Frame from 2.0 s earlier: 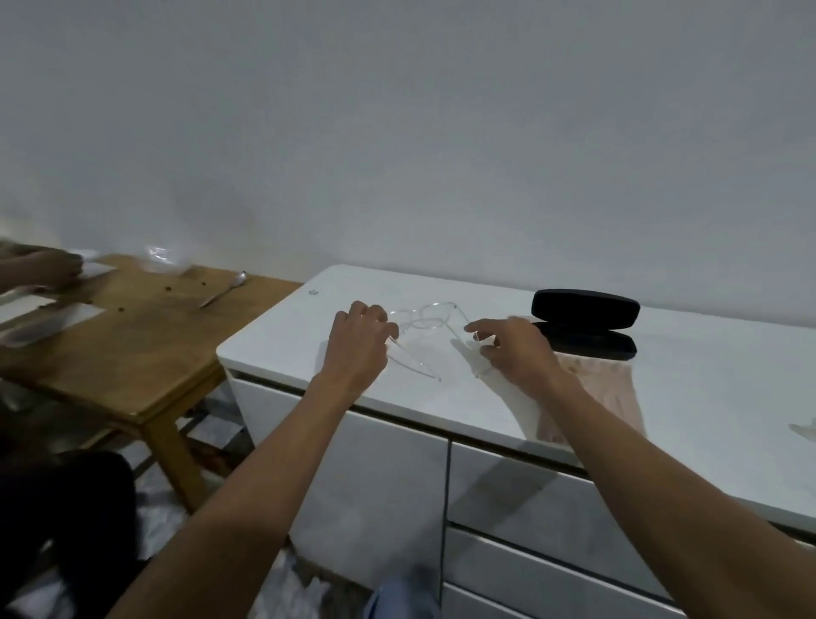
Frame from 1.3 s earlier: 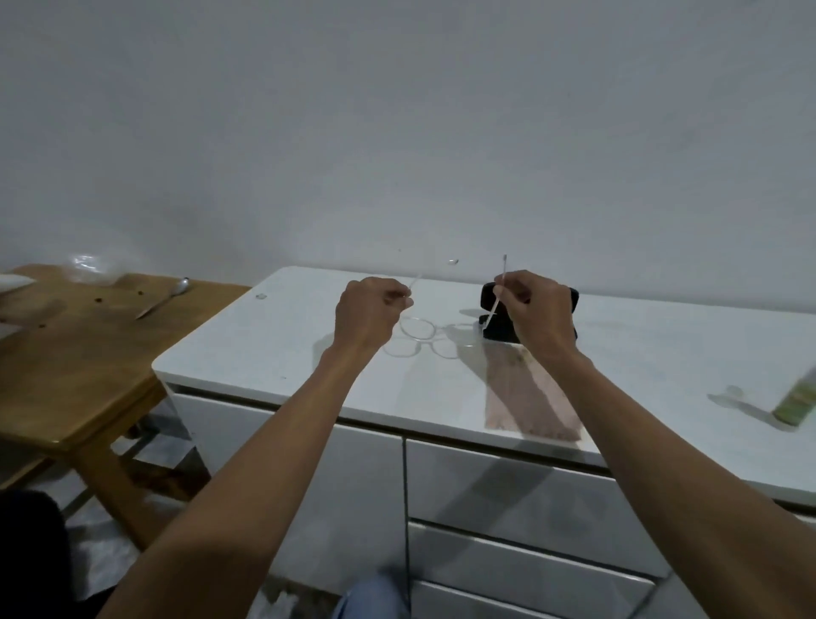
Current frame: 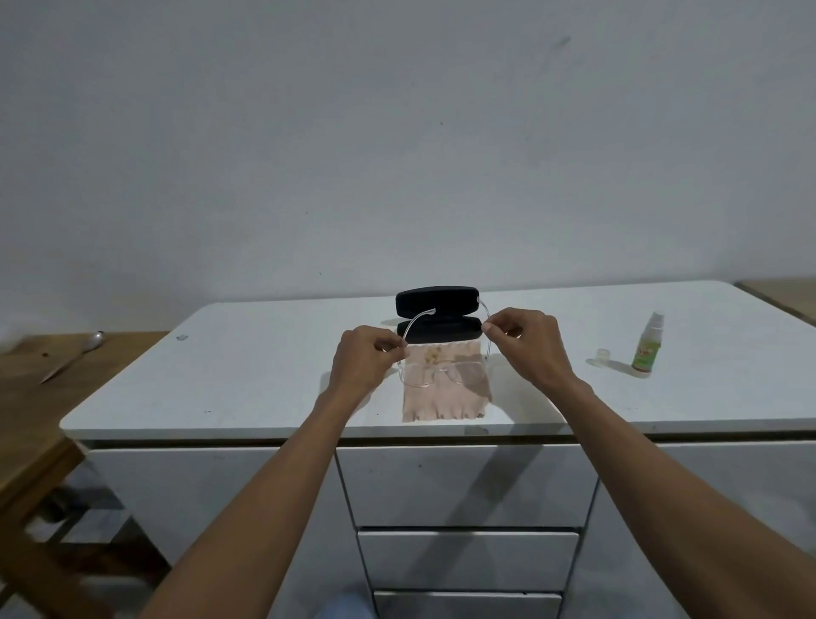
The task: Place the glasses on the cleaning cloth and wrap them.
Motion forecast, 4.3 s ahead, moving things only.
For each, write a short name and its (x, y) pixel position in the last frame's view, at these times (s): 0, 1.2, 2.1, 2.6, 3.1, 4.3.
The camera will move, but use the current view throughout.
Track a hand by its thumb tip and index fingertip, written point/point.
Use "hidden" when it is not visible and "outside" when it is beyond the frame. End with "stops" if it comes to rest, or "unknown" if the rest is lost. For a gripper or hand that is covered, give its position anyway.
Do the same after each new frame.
pink cleaning cloth: (445, 382) (445, 382) (445, 380) (445, 379) (447, 389) (449, 400)
left hand: (408, 354)/(405, 349) (386, 353)/(399, 345) (411, 352)/(410, 351) (408, 356)/(412, 350) (384, 361)/(411, 367) (425, 428)/(419, 413)
right hand: (487, 325)/(486, 330) (504, 336)/(494, 331) (479, 346)/(479, 345) (499, 353)/(486, 359) (498, 351)/(489, 367) (480, 428)/(482, 409)

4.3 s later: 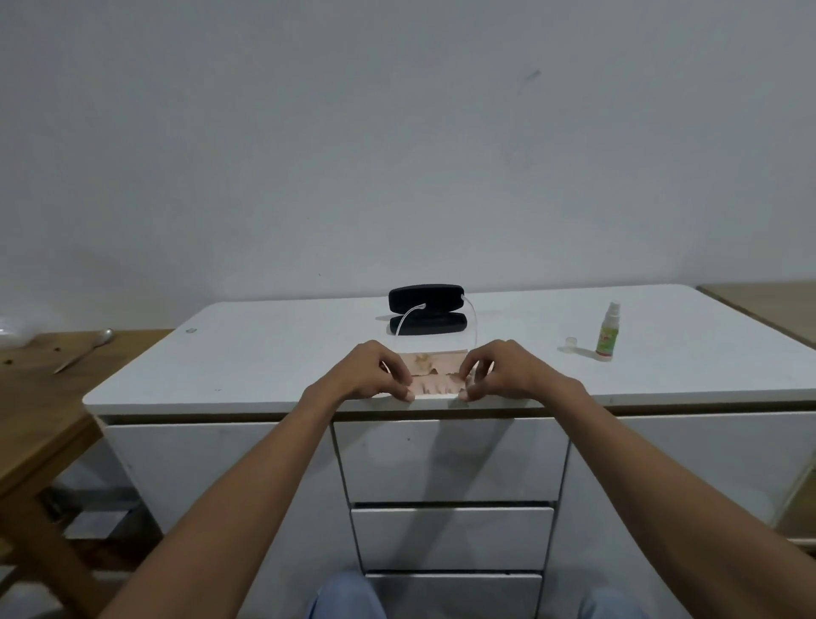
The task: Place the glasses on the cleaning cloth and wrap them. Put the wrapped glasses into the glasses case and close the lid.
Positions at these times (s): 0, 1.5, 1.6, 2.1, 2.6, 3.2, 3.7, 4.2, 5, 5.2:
clear-framed glasses: (433, 359) (432, 354) (431, 354) (435, 352) (433, 352) (432, 350) (432, 351) (433, 350) (425, 304) (427, 308)
pink cleaning cloth: (433, 374) (432, 359) (433, 359) (433, 359) (433, 359) (432, 358) (431, 360) (432, 357) (425, 308) (425, 312)
left hand: (412, 399)/(408, 387) (402, 343)/(386, 339) (399, 343)/(390, 333) (398, 339)/(404, 333) (408, 354)/(411, 346) (419, 363)/(418, 340) (417, 369)/(418, 346) (413, 366)/(418, 345) (409, 319)/(413, 298) (412, 320)/(414, 301)
right hand: (461, 399)/(463, 384) (468, 338)/(475, 345) (474, 334)/(488, 337) (475, 326)/(473, 320) (456, 331)/(448, 324) (453, 353)/(452, 340) (447, 371)/(448, 341) (450, 367)/(449, 341) (442, 321)/(441, 298) (442, 322)/(441, 300)

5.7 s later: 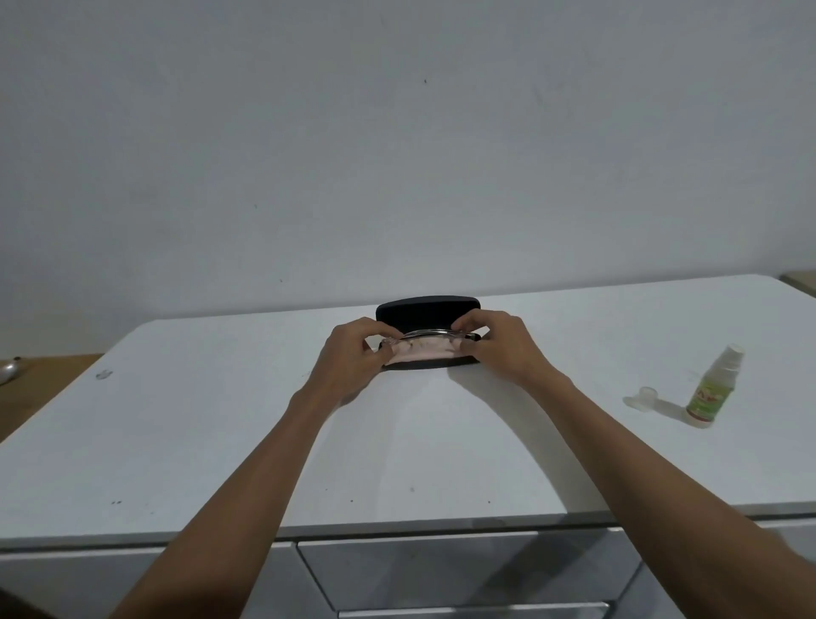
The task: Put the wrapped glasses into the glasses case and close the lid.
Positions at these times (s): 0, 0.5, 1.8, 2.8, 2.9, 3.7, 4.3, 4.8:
left hand: (393, 345)/(401, 339) (397, 335)/(395, 331) (395, 343)/(387, 342) (389, 339)/(397, 329) (389, 341)/(397, 332) (393, 361)/(396, 365) stops
right hand: (456, 344)/(455, 332) (455, 339)/(457, 339) (457, 335)/(453, 317) (469, 334)/(455, 325) (469, 336)/(455, 328) (478, 358)/(464, 357) (479, 354)/(471, 353) (477, 352)/(472, 357)

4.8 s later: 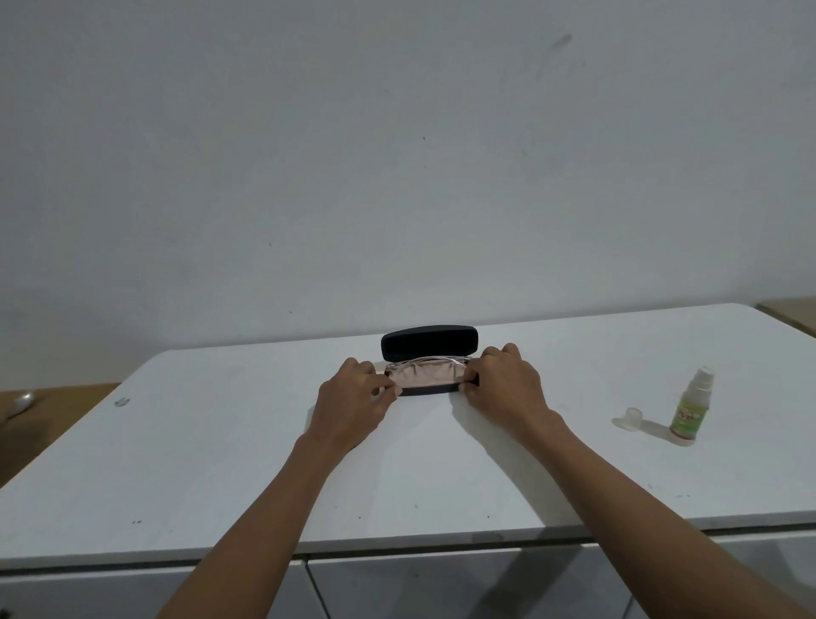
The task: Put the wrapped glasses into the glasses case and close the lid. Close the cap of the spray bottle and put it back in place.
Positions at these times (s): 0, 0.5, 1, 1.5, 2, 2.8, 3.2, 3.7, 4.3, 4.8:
black glasses case: (430, 357) (431, 357) (432, 368) (431, 374) (419, 333) (431, 328) (421, 331) stops
clear bottle cap: (632, 419) (632, 419) (632, 419) (632, 419) (632, 419) (632, 419) (635, 419) (639, 421) (694, 353) (697, 371)
left hand: (396, 386)/(395, 390) (393, 319)/(396, 342) (398, 359)/(401, 356) (405, 395)/(402, 359) (393, 349)/(390, 324) (427, 342)/(424, 320) (597, 398)/(594, 372) (639, 431)/(655, 422) (696, 364)/(697, 347) (693, 379)/(702, 365)
right hand: (475, 378)/(471, 382) (463, 322)/(463, 329) (467, 357)/(468, 351) (459, 389)/(456, 356) (443, 340)/(443, 316) (474, 320)/(473, 303) (658, 320)/(662, 294) (691, 416)/(721, 383) (678, 406)/(684, 393) (680, 407)/(685, 394)

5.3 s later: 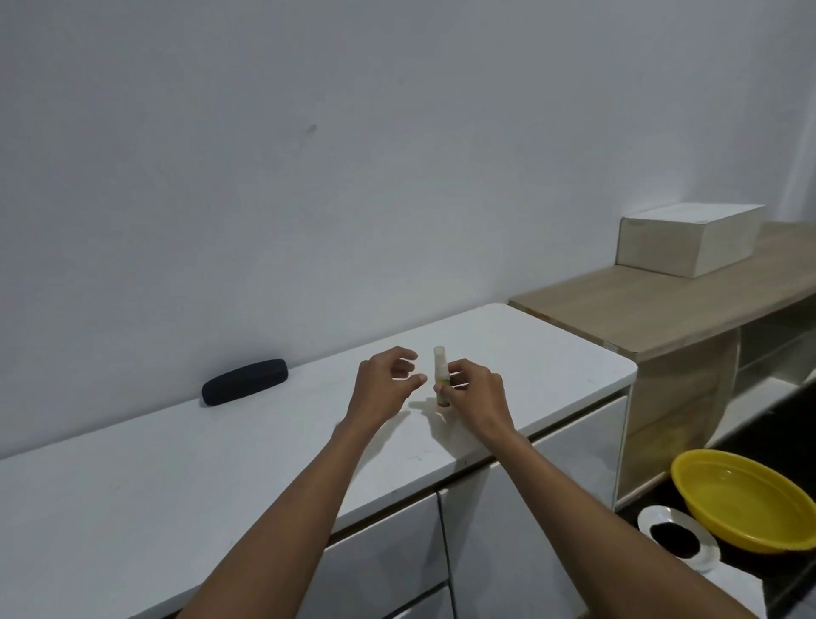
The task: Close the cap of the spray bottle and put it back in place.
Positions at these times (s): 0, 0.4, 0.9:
small spray bottle with green label: (441, 379) (376, 369) (309, 346)
clear bottle cap: (440, 355) (372, 347) (305, 328)
left hand: (424, 378)/(416, 361) (307, 401)/(280, 394) (302, 404)/(265, 395)
right hand: (437, 386)/(441, 377) (374, 378)/(376, 369) (308, 351)/(311, 342)

